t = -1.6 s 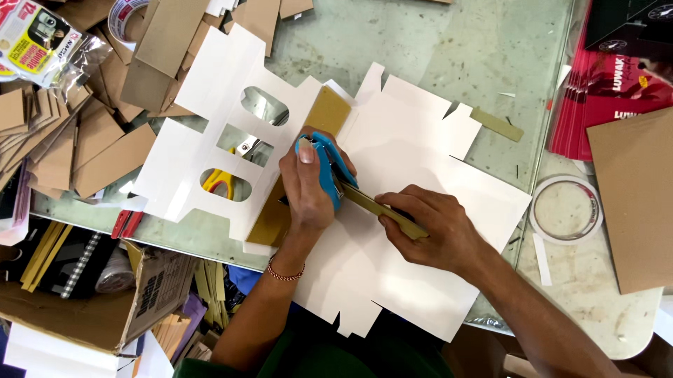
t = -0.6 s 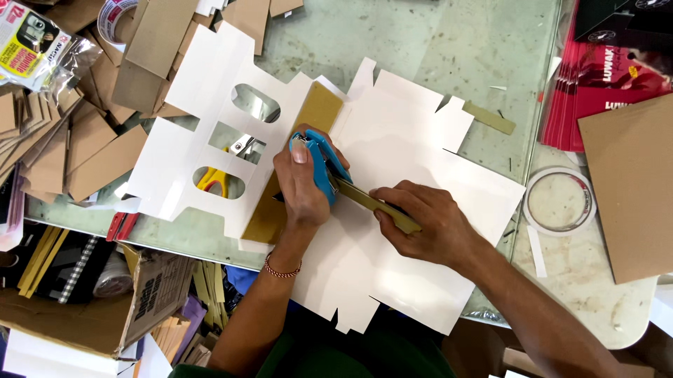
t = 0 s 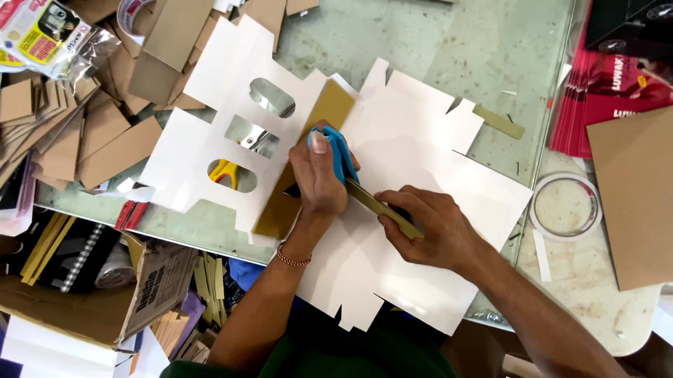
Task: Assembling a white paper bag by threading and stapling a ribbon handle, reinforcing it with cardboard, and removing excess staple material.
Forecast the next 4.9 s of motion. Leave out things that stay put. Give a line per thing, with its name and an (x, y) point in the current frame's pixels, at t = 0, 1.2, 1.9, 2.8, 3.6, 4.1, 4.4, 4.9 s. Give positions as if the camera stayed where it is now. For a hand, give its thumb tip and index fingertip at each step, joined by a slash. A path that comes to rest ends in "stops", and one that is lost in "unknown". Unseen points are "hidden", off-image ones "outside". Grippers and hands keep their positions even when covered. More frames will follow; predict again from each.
blue stapler: (338, 153) (337, 154) (259, 159) (309, 177) (321, 177) (321, 179) (325, 176) (325, 175)
short gold cardboard strip: (381, 211) (377, 211) (372, 200) (364, 221) (370, 223) stops
left hand: (314, 139)/(348, 159) (315, 142)/(347, 163) (253, 161)/(280, 116) (291, 175)/(315, 158) (310, 171)/(329, 163) (333, 166)/(339, 173) (331, 172)/(339, 170) (326, 175)/(336, 166)
right hand: (383, 213)/(375, 198) (378, 218)/(372, 205) (382, 209)/(378, 197) (369, 233)/(361, 232) (373, 234)/(368, 233) (373, 237)/(366, 234) (375, 235)/(369, 236) (374, 233)/(372, 236)

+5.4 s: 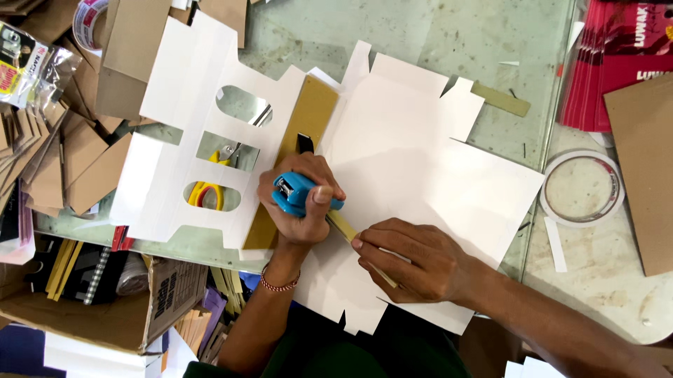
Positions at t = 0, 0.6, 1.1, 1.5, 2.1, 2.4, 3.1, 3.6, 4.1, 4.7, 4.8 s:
blue stapler: (301, 195) (308, 194) (306, 197) (311, 196) (309, 200) (281, 217) (145, 312) (177, 246) (185, 238) (178, 242) (178, 242)
short gold cardboard strip: (357, 243) (360, 244) (359, 246) (361, 247) (361, 250) (361, 225) (352, 220) (370, 194) (370, 184) stops
left hand: (325, 187)/(328, 187) (309, 207)/(322, 181) (331, 190)/(335, 192) (318, 212)/(327, 181) (344, 188)/(344, 199) (315, 241)/(312, 185) (158, 285)/(182, 259) (212, 234)/(187, 227) (222, 218)/(185, 208) (225, 213)/(187, 218) (225, 216)/(188, 220)
right hand: (363, 251)/(358, 256) (365, 255)/(362, 257) (363, 260)/(360, 246) (365, 267)/(362, 250) (368, 263)/(363, 248) (373, 249)/(362, 245) (360, 253)/(352, 236) (400, 198)/(382, 187) (370, 199)/(381, 163) (380, 196)/(376, 171) (381, 194)/(378, 171)

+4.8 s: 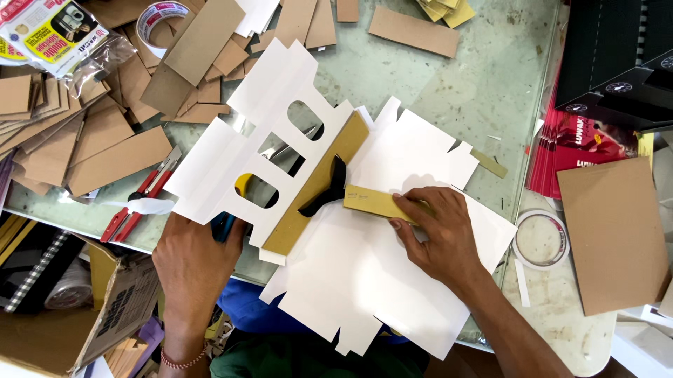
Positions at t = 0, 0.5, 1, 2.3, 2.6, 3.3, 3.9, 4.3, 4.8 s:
yellow-handled scissors: (256, 173) (256, 173) (221, 141) (75, 150) (271, 200) (347, 172) (356, 181) (370, 185) (375, 184)
short gold cardboard strip: (389, 205) (387, 209) (381, 212) (388, 216) (384, 216) (373, 215) (375, 216) (397, 216) (399, 214)
left hand: (249, 215)/(209, 215) (245, 230)/(212, 228) (250, 204)/(241, 183) (112, 162)/(102, 135) (243, 209)/(272, 202) (354, 186)/(346, 164) (362, 193)/(358, 177) (370, 193)/(368, 182) (365, 189)/(373, 174)
right hand: (396, 217)/(394, 197) (392, 222)/(394, 199) (382, 230)/(370, 212) (381, 217)/(376, 214) (379, 218)/(375, 214) (377, 220)/(371, 216) (377, 220)/(370, 213) (363, 215)/(363, 205) (366, 214)/(359, 206)

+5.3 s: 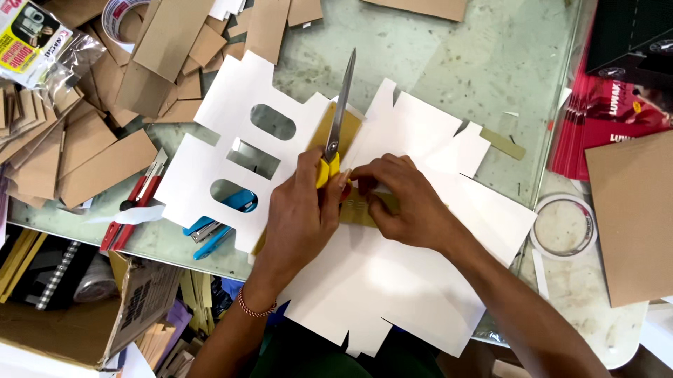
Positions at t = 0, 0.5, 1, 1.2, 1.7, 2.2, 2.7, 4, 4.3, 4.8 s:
yellow-handled scissors: (331, 160) (347, 167) (368, 172) (369, 174) (311, 189) (91, 300) outside (111, 180) stops
white die-cut paper bag sheet: (350, 210) (350, 210) (350, 210) (350, 210) (350, 210) (346, 216) (365, 188) (369, 180) stops
short gold cardboard strip: (376, 209) (386, 210) (379, 211) (378, 212) (380, 211) (374, 217) (387, 210) (391, 202) (417, 183) (451, 69)
black ribbon handle: (326, 166) (326, 166) (326, 166) (326, 166) (326, 166) (320, 203) (340, 158) (376, 132) (376, 132) (382, 93)
left hand: (342, 177)/(327, 154) (357, 181)/(347, 159) (373, 185)/(367, 168) (376, 187)/(372, 171) (329, 204)/(309, 181) (126, 296)/(100, 281) (2, 331)/outside unknown
right hand: (372, 199)/(348, 176) (372, 199)/(356, 182) (368, 205)/(361, 195) (367, 206)/(363, 200) (367, 201)/(352, 187) (350, 240)/(340, 192) (399, 189)/(393, 149) (383, 247)/(413, 213) (439, 214)/(441, 199) (494, 54)/(507, 30)

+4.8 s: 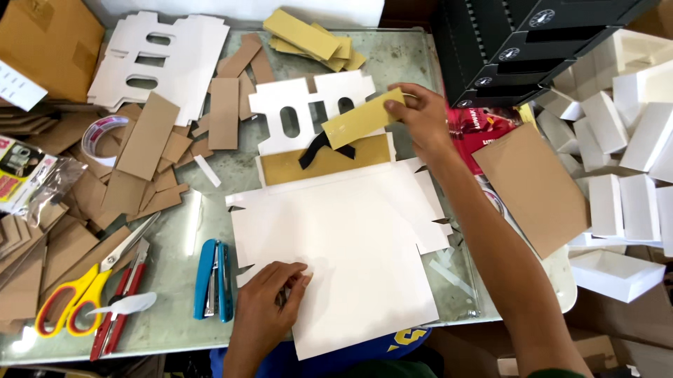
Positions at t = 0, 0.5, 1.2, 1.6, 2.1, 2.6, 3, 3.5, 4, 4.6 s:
large brown cardboard sheet: (532, 188) (532, 188) (523, 186) (541, 162) (371, 236) (366, 230) (338, 233) (337, 236) (338, 220) (339, 215)
left hand: (307, 277)/(307, 269) (304, 276)/(304, 270) (302, 273)/(303, 269) (302, 276)/(304, 273) (299, 292)/(275, 244) (253, 274)/(255, 262) (268, 269)/(267, 257) (304, 273)/(288, 252) (320, 278)/(303, 241) (312, 269)/(291, 230)
right hand: (386, 104)/(389, 90) (439, 132)/(446, 110) (534, 182)/(559, 157) (585, 168)/(597, 159) (394, 270)/(391, 264) (386, 277)/(381, 284) (355, 284)/(351, 243) (345, 277)/(335, 243) (353, 254)/(342, 225) (376, 234)/(395, 196)

